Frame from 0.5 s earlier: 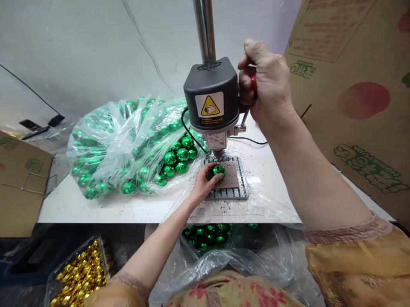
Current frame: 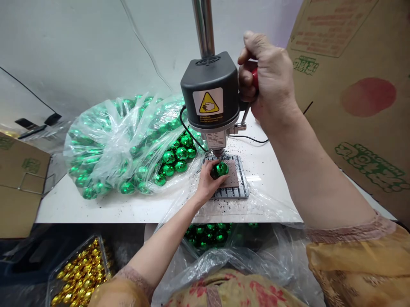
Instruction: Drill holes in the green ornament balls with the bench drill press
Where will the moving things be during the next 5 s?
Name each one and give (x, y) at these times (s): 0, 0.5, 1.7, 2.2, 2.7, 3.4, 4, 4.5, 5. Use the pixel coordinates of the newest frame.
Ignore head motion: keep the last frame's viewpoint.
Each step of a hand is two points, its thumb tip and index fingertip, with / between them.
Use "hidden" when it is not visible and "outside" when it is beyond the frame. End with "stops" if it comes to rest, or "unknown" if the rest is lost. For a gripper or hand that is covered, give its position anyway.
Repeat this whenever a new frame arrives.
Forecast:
drill press feed lever with red knob: hidden (252, 87) (251, 132) (251, 134) (250, 131) (251, 126) (250, 126) (245, 127) (243, 127)
green ornament ball: (221, 170) (220, 169) (221, 171) (221, 170) (221, 170) (212, 237) hidden hidden hidden
green ornament ball: hidden hidden hidden hidden hidden hidden (191, 153) (214, 165) (221, 170)
left hand: (228, 173)/(221, 161) (228, 173)/(218, 162) (227, 175)/(220, 164) (227, 175)/(219, 164) (227, 175)/(219, 164) (216, 255)/(226, 242) (197, 153)/(191, 146) (217, 170)/(212, 158) (228, 176)/(220, 163)

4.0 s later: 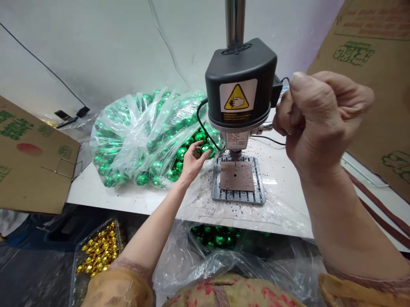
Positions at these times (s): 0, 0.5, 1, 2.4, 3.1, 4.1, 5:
drill press feed lever with red knob: (273, 125) (282, 125) (279, 124) (277, 133) (276, 127) (275, 128) (282, 126)
green ornament ball: (206, 151) (229, 165) (236, 171) (236, 171) (231, 184) hidden hidden
green ornament ball: hidden hidden hidden hidden hidden (213, 161) (235, 171)
left hand: (212, 151)/(206, 143) (232, 170)/(227, 158) (244, 178)/(235, 164) (243, 176)/(235, 164) (239, 189)/(229, 178) (212, 161)/(209, 153) (242, 176)/(236, 162)
right hand: (287, 80)/(294, 121) (303, 63)/(299, 120) (297, 73)/(289, 113) (278, 139)/(296, 169) (284, 94)/(298, 136) (291, 96)/(298, 138) (297, 96)/(299, 137)

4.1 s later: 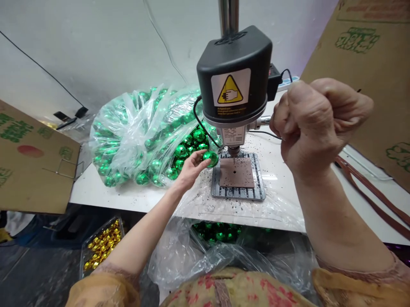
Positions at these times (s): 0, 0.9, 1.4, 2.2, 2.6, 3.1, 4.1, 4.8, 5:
drill press feed lever with red knob: (270, 122) (277, 119) (275, 122) (274, 120) (271, 122) (268, 122) (275, 120) (275, 120) (279, 118)
green ornament ball: (211, 159) (234, 168) (235, 168) (235, 167) (224, 235) hidden hidden hidden hidden
left hand: (209, 159)/(207, 151) (241, 172)/(234, 159) (241, 172)/(234, 160) (241, 171)/(233, 160) (233, 259)/(228, 229) (188, 147)/(184, 145) (233, 166)/(223, 158) (241, 172)/(231, 160) (241, 172)/(230, 161)
right hand: (286, 87)/(294, 132) (292, 86)/(296, 131) (280, 122)/(297, 155) (281, 109)/(297, 148) (285, 87)/(294, 132) (284, 93)/(295, 135) (288, 105)/(283, 136) (288, 102)/(295, 138) (288, 87)/(294, 135)

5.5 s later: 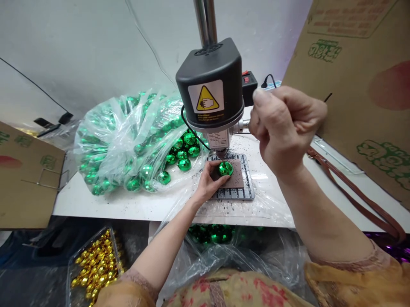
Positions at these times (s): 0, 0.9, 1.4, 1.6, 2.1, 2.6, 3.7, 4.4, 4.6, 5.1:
drill press feed lever with red knob: (249, 125) (251, 130) (252, 131) (252, 135) (248, 125) (246, 128) (252, 124) (252, 124) (251, 127) (251, 129)
green ornament ball: (225, 170) (225, 169) (225, 170) (225, 169) (221, 207) hidden hidden hidden hidden hidden
left hand: (230, 175)/(222, 164) (231, 176)/(222, 164) (230, 176)/(222, 163) (230, 176)/(222, 164) (228, 215)/(222, 200) (185, 170)/(193, 162) (227, 174)/(222, 161) (232, 175)/(224, 161) stops
right hand: (253, 90)/(268, 134) (252, 138)/(271, 162) (249, 145)/(273, 167) (247, 153)/(271, 172) (254, 92)/(271, 130) (257, 94)/(270, 133) (257, 97)/(272, 137) (253, 120)/(272, 153) (255, 126)/(272, 156) (253, 140)/(273, 164)

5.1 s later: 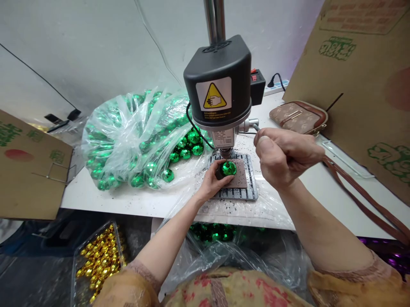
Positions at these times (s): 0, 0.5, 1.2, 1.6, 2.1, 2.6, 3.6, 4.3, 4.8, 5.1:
green ornament ball: (229, 169) (229, 170) (215, 241) hidden hidden hidden hidden hidden hidden hidden
green ornament ball: hidden hidden hidden hidden (198, 153) (221, 163) (227, 168) stops
left hand: (235, 175)/(227, 161) (235, 175)/(227, 161) (220, 263)/(225, 237) (199, 149)/(198, 147) (199, 150)/(195, 147) (223, 163)/(216, 156) (234, 175)/(224, 160) stops
right hand: (260, 139)/(279, 164) (251, 152)/(276, 174) (263, 93)/(275, 132) (261, 96)/(277, 134) (263, 103)/(280, 139) (264, 105)/(277, 139) (264, 81)/(277, 126) (263, 122)/(277, 155) (260, 135)/(279, 161) (258, 142)/(277, 166)

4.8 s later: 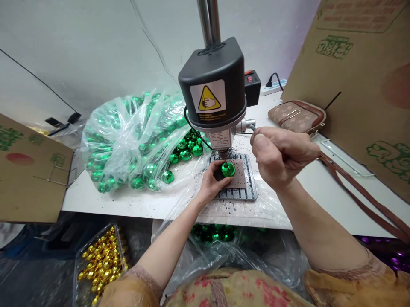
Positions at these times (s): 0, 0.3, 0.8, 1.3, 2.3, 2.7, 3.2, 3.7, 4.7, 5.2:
green ornament ball: hidden hidden hidden hidden (187, 154) (201, 159) (220, 165) (224, 166) (228, 169) (228, 169)
left hand: (235, 176)/(225, 163) (235, 177)/(225, 163) (235, 177)/(225, 163) (230, 176)/(222, 165) (193, 153)/(188, 149) (199, 158)/(196, 151) (221, 167)/(216, 157) (225, 170)/(220, 157) (233, 176)/(225, 162) (233, 176)/(226, 163)
right hand: (255, 137)/(275, 161) (253, 143)/(273, 166) (249, 150)/(274, 170) (252, 99)/(270, 137) (257, 104)/(267, 141) (258, 110)/(272, 144) (260, 110)/(275, 145) (261, 114)/(275, 146) (257, 127)/(274, 157) (255, 141)/(272, 166)

